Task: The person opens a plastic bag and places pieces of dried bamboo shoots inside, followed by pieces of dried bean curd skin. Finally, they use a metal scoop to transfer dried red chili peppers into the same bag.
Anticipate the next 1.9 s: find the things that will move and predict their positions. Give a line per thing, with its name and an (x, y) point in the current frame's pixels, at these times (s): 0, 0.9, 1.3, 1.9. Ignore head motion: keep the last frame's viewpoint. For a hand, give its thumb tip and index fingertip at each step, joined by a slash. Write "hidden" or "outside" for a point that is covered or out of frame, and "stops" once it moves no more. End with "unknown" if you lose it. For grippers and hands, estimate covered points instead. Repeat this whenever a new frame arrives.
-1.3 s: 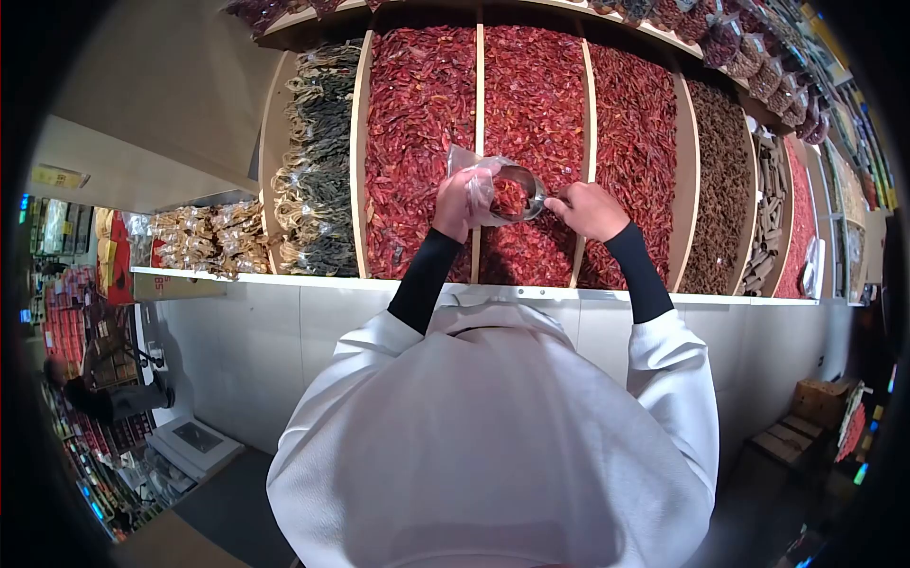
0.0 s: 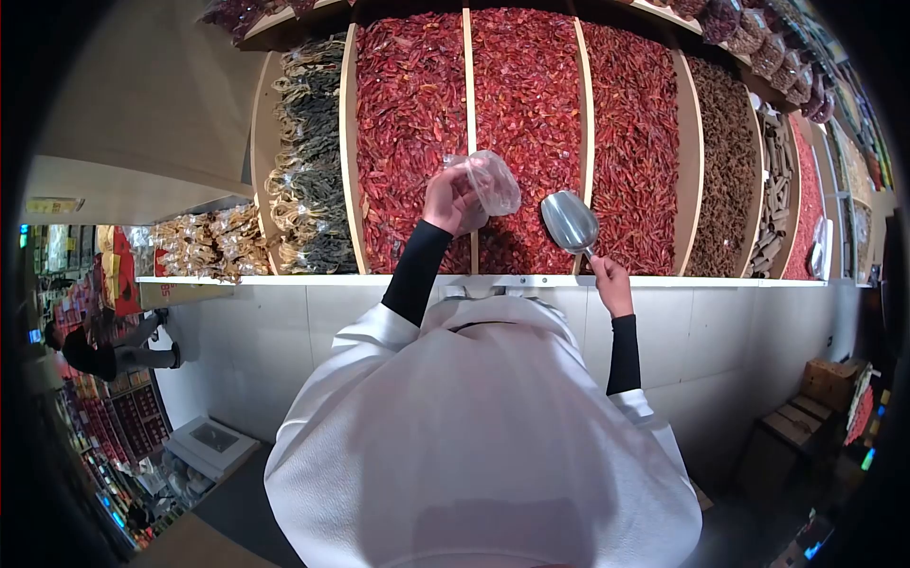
metal scoop: (572, 224) (571, 231) (561, 225) (537, 202)
left hand: (462, 168)/(477, 163) (489, 180)/(499, 181) (468, 178)/(480, 176) (440, 183)/(454, 181)
right hand: (595, 257)/(591, 268) (596, 262)/(599, 274) (580, 258)/(582, 262) (547, 234)/(547, 239)

